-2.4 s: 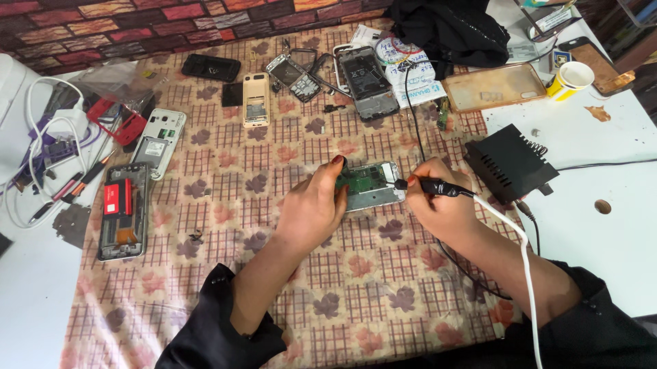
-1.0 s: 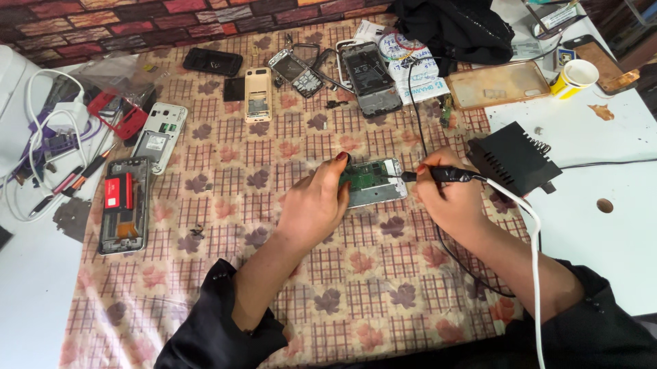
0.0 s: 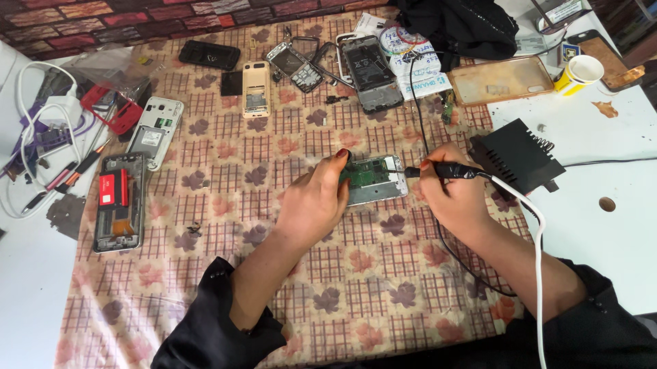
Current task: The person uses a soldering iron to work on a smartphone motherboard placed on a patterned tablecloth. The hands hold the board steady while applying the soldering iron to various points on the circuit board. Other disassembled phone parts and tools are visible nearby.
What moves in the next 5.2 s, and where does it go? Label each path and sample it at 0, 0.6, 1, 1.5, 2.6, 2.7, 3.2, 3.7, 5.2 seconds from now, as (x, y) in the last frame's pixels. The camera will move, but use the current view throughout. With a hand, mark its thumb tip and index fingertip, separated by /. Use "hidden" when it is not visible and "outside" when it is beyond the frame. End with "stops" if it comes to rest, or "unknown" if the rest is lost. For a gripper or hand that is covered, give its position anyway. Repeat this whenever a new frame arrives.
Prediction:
black soldering iron with white cord: (447, 171) (455, 153) (457, 154) (434, 183) (454, 156) (450, 164) (455, 155) (457, 155) (446, 167)
right hand: (423, 171)/(426, 169) (433, 152)/(434, 155) (437, 154)/(436, 156) (416, 175)/(421, 176) (434, 155)/(433, 158) (426, 162)/(428, 165) (430, 153)/(432, 158) (431, 153)/(433, 160) (426, 162)/(427, 164)

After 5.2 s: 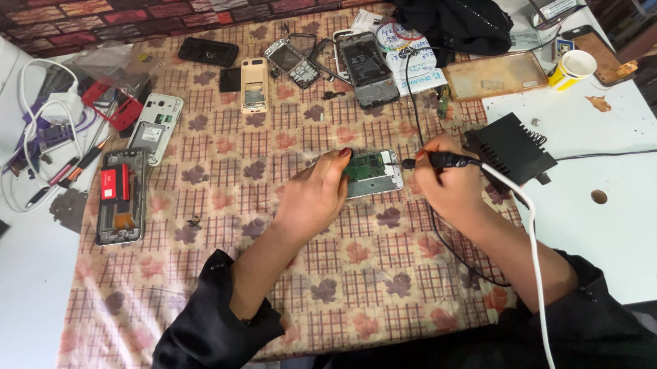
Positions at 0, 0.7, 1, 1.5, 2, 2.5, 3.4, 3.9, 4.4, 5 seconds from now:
black soldering iron with white cord: (443, 161) (446, 159) (446, 159) (441, 165) (455, 140) (447, 149) (453, 135) (451, 140) (442, 157) (452, 136)
right hand: (423, 156)/(424, 158) (422, 155)/(425, 161) (424, 156)/(424, 162) (417, 162)/(420, 163) (436, 141)/(436, 143) (429, 148)/(428, 151) (438, 133)/(434, 141) (434, 139)/(432, 143) (421, 155)/(423, 158) (436, 134)/(434, 141)

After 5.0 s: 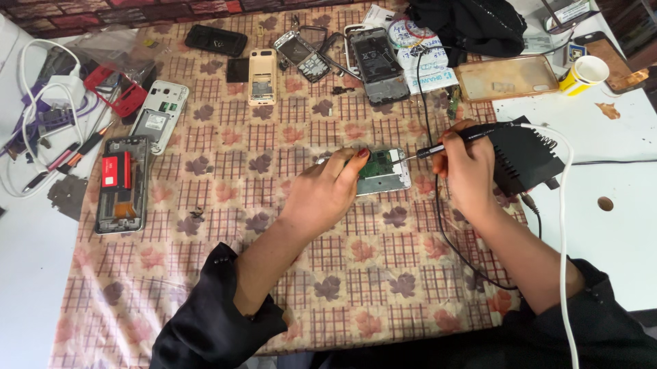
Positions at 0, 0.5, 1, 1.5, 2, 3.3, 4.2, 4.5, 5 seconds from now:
black soldering iron with white cord: (464, 136) (458, 147) (452, 159) (460, 137) (458, 139) (458, 139) (461, 146) (461, 146) (454, 161)
left hand: (351, 173)/(360, 153) (352, 177)/(365, 154) (352, 177)/(363, 154) (353, 178)/(364, 155) (350, 178)/(366, 156) (349, 170)/(356, 143) (348, 165)/(347, 138) (349, 163)/(340, 137) (346, 159)/(329, 136)
right hand: (448, 134)/(446, 140) (441, 146)/(442, 147) (429, 156)/(431, 159) (450, 132)/(448, 139) (446, 136)/(445, 140) (447, 133)/(445, 140) (448, 143)/(447, 146) (448, 144)/(447, 146) (433, 156)/(435, 159)

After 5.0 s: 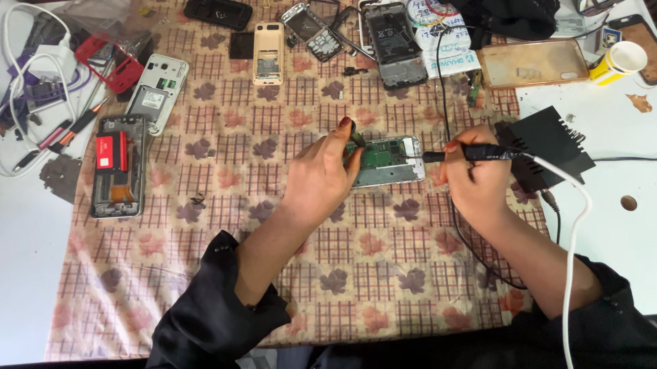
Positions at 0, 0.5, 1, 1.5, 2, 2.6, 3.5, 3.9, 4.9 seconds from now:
black soldering iron with white cord: (473, 153) (474, 148) (481, 143) (482, 142) (467, 166) (475, 146) (478, 149) (468, 167) (470, 159)
right hand: (450, 146)/(452, 150) (451, 146)/(454, 147) (463, 139)/(462, 142) (465, 137)/(464, 141) (441, 160)/(446, 160) (454, 143)/(455, 146) (459, 143)/(460, 146) (445, 153)/(452, 158) (451, 148)/(454, 153)

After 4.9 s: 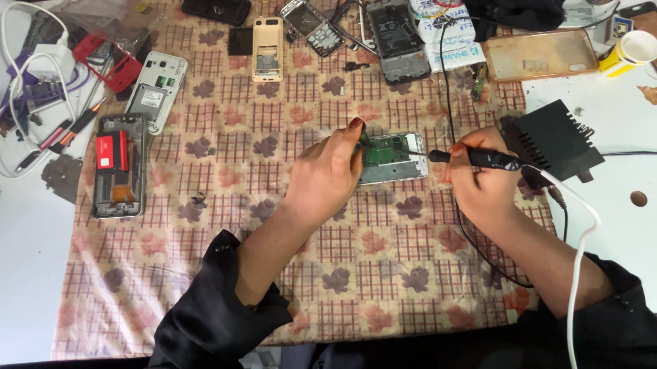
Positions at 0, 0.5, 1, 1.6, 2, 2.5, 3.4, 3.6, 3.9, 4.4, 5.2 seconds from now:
black soldering iron with white cord: (477, 158) (482, 153) (479, 154) (470, 166) (485, 136) (503, 124) (478, 156) (480, 150) (489, 134) (488, 135) (482, 148)
left hand: (356, 148)/(354, 123) (356, 149)/(354, 122) (356, 148)/(353, 124) (357, 148)/(353, 122) (358, 149)/(355, 124) (359, 151)/(357, 125) (358, 154)/(355, 129) (358, 153)/(355, 129) (358, 159)/(371, 138) (358, 158)/(368, 135) (357, 155)/(366, 132)
right hand: (457, 146)/(460, 151) (462, 147)/(464, 150) (458, 145)/(460, 150) (447, 154)/(455, 156) (468, 132)/(469, 136) (492, 119)/(491, 122) (456, 148)/(459, 152) (458, 142)/(459, 147) (467, 132)/(468, 139) (466, 131)/(465, 137) (457, 140)/(461, 149)

